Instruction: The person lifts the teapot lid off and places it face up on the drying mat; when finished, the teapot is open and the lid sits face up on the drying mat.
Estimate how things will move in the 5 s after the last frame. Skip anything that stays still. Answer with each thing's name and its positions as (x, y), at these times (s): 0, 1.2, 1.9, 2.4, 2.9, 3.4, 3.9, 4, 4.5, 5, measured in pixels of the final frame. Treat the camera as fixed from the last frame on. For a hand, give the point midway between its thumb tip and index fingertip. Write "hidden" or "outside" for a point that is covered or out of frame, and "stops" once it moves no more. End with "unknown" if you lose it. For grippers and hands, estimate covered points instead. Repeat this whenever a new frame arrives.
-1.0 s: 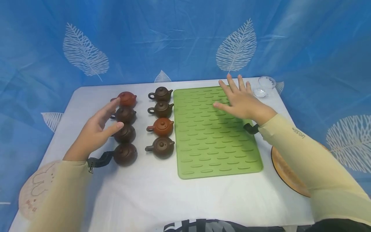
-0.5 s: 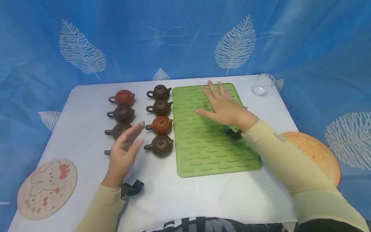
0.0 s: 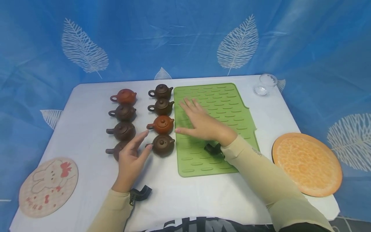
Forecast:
small brown teapot lid: (163, 142) (163, 142) (163, 142) (163, 142) (161, 142) (161, 142) (161, 141) (162, 140) (165, 135) (169, 131)
right hand: (178, 115) (167, 129) (165, 131) (162, 141) (159, 144) (160, 143) (161, 142) (161, 141) (166, 135) (173, 130)

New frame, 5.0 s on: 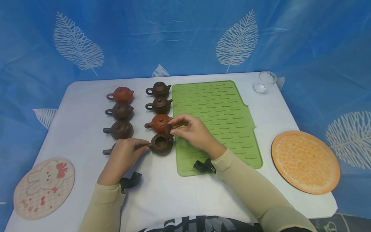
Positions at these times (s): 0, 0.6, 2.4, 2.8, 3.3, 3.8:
small brown teapot lid: (168, 131) (172, 130) (198, 121) (219, 113) (237, 110) (238, 111)
right hand: (171, 129) (173, 132) (200, 121) (220, 112) (238, 108) (240, 108)

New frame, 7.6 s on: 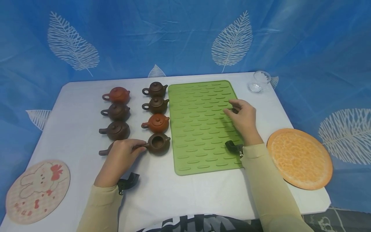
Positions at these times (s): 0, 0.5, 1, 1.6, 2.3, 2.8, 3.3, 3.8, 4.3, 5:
left hand: (145, 148) (146, 144) (145, 124) stops
right hand: (228, 105) (219, 105) (207, 107) (183, 113) (158, 119) (155, 120) (156, 119) (159, 118) stops

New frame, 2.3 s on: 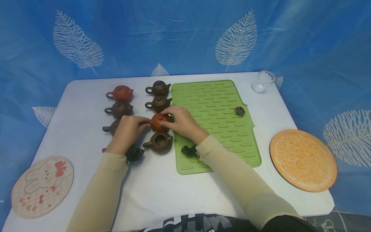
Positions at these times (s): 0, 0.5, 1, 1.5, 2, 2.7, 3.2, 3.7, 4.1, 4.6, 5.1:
orange-red teapot lid: (161, 120) (161, 119) (161, 119) (162, 118) (161, 117) (162, 117) (163, 116) (162, 115) (162, 116) (167, 114) (172, 113)
right hand: (161, 118) (158, 119) (159, 118) (162, 117) (163, 117) (164, 117) (163, 109) (164, 114) (162, 113) (166, 117) (169, 112)

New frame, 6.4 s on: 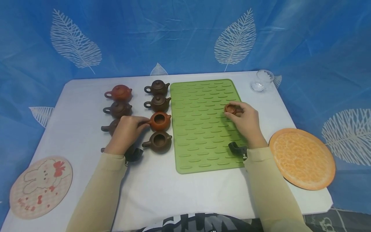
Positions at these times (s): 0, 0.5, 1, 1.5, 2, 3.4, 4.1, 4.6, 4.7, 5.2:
orange-red teapot lid: (230, 110) (234, 113) (240, 116) (242, 120) stops
left hand: (149, 123) (149, 123) (150, 124) (149, 123) (150, 123) (150, 124) (144, 104) (149, 103) stops
right hand: (229, 108) (233, 112) (238, 114) (241, 119) (240, 119) (238, 113) (209, 103) (178, 100) (173, 99) (156, 99)

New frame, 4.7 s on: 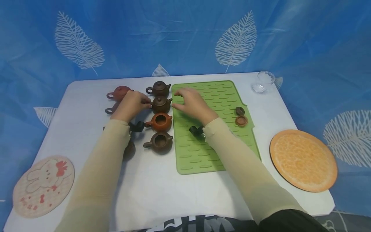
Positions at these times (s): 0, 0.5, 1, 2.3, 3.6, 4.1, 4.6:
dark brown teapot lid: (160, 101) (159, 101) (159, 100) (159, 96) (170, 96) (175, 100) (181, 103)
right hand: (174, 100) (157, 100) (157, 99) (159, 92) (170, 98) (173, 101) (180, 103)

